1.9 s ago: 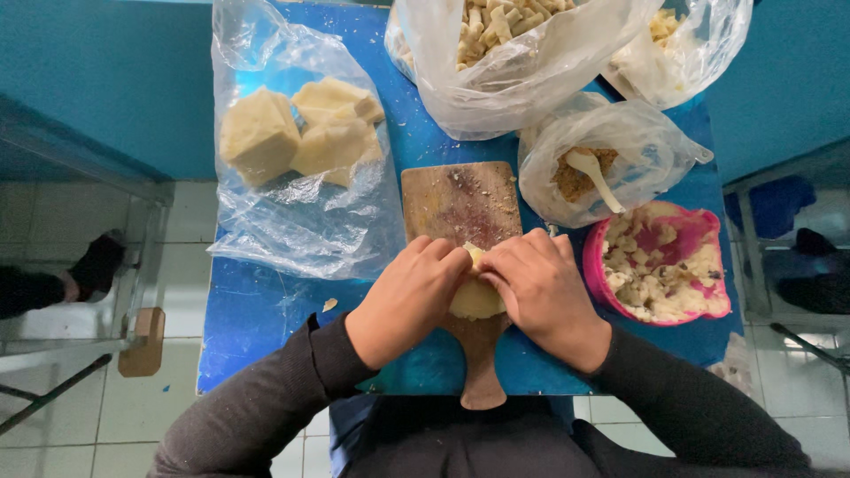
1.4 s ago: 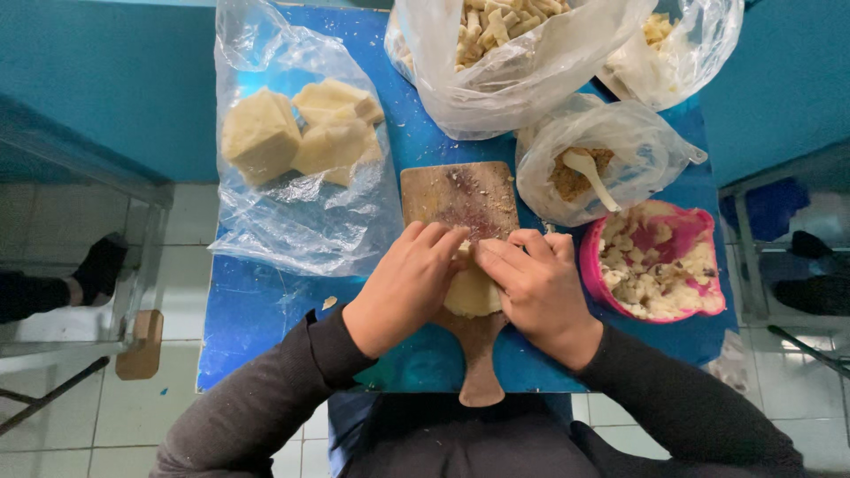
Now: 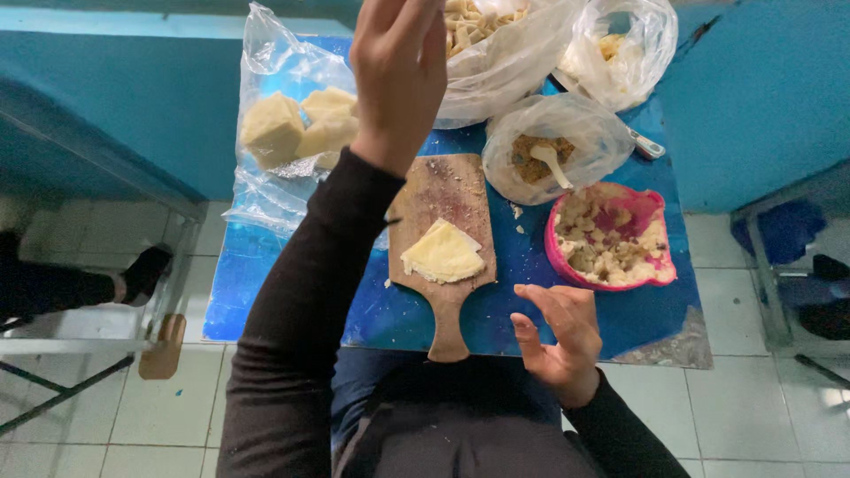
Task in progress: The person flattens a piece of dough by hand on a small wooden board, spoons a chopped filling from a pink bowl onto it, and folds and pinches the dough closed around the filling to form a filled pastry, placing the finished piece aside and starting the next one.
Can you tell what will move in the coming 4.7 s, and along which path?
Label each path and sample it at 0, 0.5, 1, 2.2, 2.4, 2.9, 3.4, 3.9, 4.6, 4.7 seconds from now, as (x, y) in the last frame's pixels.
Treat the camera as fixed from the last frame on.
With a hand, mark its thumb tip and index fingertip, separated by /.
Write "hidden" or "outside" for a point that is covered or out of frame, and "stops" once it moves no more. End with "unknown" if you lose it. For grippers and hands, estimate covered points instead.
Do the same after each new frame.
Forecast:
right hand: (515, 310)/(532, 287) (578, 302)/(612, 240) (626, 218)/(603, 208) (661, 239)/(634, 228) (670, 241)/(642, 235) (542, 270)/(491, 245) (514, 252)/(477, 229) (512, 256)/(474, 231) (524, 247)/(484, 220) (540, 254)/(516, 216)

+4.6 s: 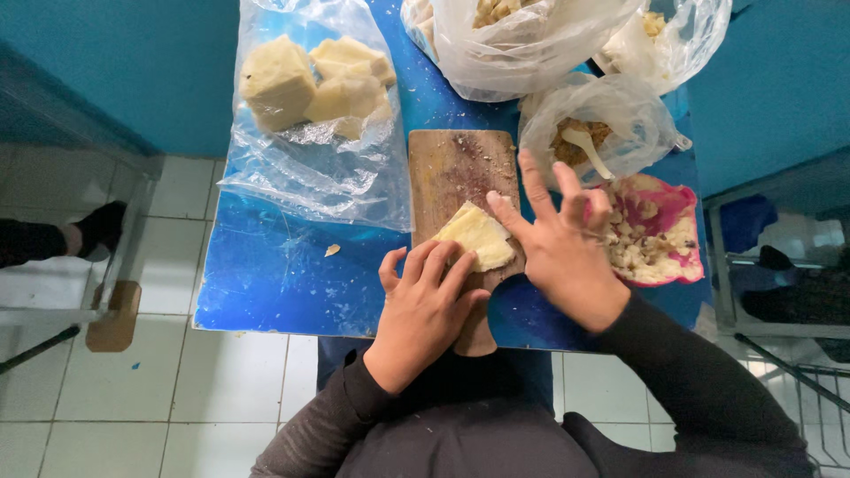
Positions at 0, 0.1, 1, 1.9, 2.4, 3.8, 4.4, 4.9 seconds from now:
cream plastic spoon: (587, 147) (587, 147) (587, 147) (587, 147) (587, 147) (580, 171) (607, 175) (515, 253)
left hand: (483, 293)/(471, 254) (484, 293)/(471, 254) (470, 289)/(462, 254) (459, 296)/(459, 275) (446, 291)/(454, 275) (426, 304)/(454, 267) (445, 278)/(454, 254) (440, 283)/(437, 265)
right hand: (529, 231)/(490, 200) (546, 239)/(527, 199) (604, 306)/(625, 273) (533, 302)/(486, 271) (520, 291)/(506, 270) (615, 181)/(605, 178) (652, 173)/(646, 172) (557, 266)/(551, 261)

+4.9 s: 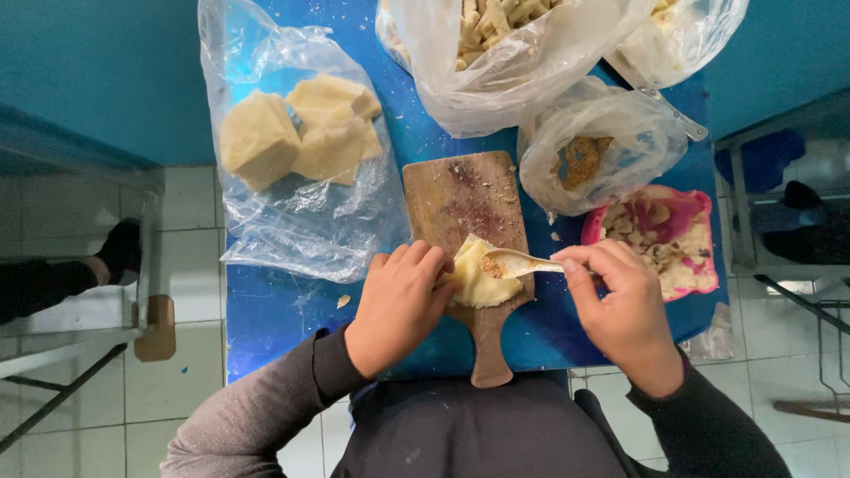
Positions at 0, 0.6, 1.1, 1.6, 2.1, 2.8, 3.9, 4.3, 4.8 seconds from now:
pale yellow dough wrapper: (479, 275) (480, 272) (480, 273) (482, 272) (481, 272) (479, 264) (475, 258) (478, 246) (476, 248)
cream plastic spoon: (523, 264) (498, 275) (545, 245) (601, 162) stops
left hand: (453, 289)/(447, 272) (451, 285)/(441, 278) (447, 278)/(440, 270) (451, 275)/(444, 264) (455, 280)/(455, 266) (464, 286)/(478, 267) (458, 264)/(455, 251) (459, 269)/(460, 257) (465, 271)/(463, 264)
right hand: (568, 264)/(561, 258) (541, 303)/(532, 283) (594, 257)/(586, 245) (560, 237)/(575, 215) (503, 288)/(510, 282) (493, 283)/(492, 258) (485, 262)/(494, 259) (489, 270)/(483, 255) (487, 278)/(483, 261)

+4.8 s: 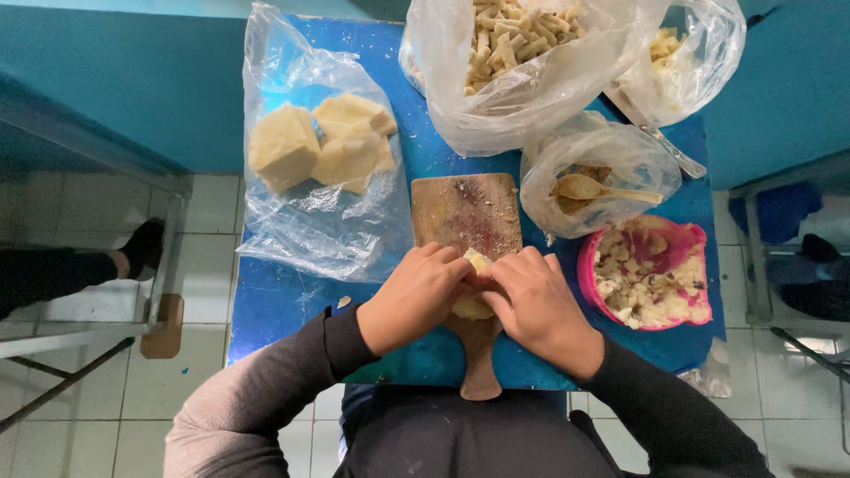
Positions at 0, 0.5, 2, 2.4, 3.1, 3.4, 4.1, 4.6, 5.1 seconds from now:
left hand: (467, 291)/(465, 284) (459, 285)/(467, 274) (457, 288)/(450, 272) (452, 289)/(447, 278) (454, 288)/(455, 282) (456, 289)/(458, 275) (458, 290)/(458, 272) (460, 284)/(457, 264) (458, 284)/(457, 265)
right hand: (488, 300)/(485, 282) (486, 284)/(486, 273) (599, 180)/(599, 131) (692, 274)/(662, 259) (689, 270)/(666, 260) (691, 273)/(671, 257) (686, 262)/(646, 258) (528, 288)/(482, 257) (533, 277)/(491, 242)

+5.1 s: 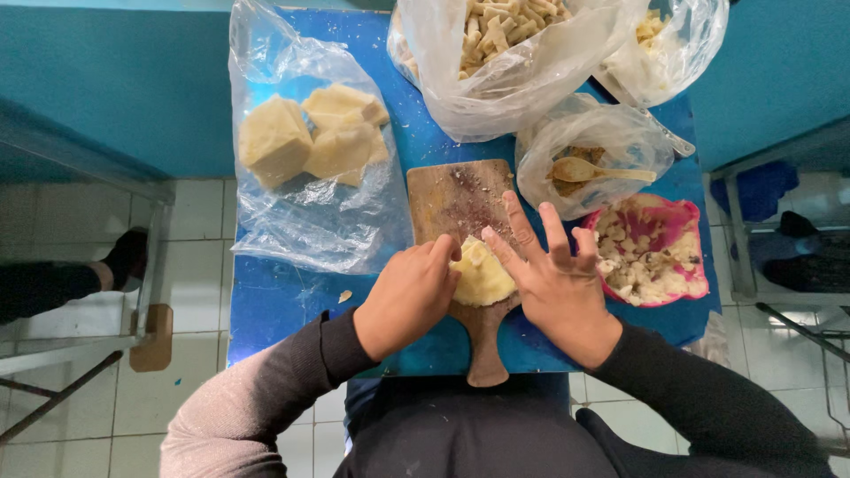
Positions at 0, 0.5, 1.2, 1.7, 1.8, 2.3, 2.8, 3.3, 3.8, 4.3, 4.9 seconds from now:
right hand: (530, 264)/(486, 232) (525, 265)/(480, 235) (529, 272)/(490, 236) (527, 274)/(481, 240) (519, 283)/(470, 243) (528, 275)/(484, 244) (526, 275)/(482, 252) (530, 298)/(488, 276) (532, 314)/(487, 296) (530, 301)/(491, 281) (524, 303)/(479, 276)

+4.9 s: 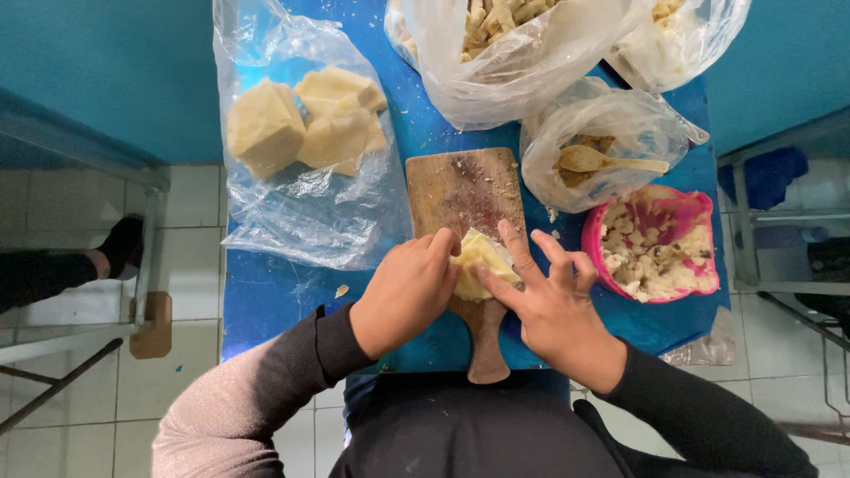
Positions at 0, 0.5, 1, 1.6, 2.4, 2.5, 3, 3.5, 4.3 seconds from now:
cream plastic spoon: (604, 161) (604, 161) (604, 161) (604, 161) (597, 154) (600, 147) (597, 153) (588, 173) (619, 167)
right hand: (525, 294)/(480, 267) (552, 293)/(500, 257) (545, 287)/(503, 257) (528, 285)/(481, 259) (632, 163)/(649, 158) (625, 157)/(633, 155) (646, 151)/(634, 144) (636, 165)/(622, 162) (670, 164)/(657, 162)

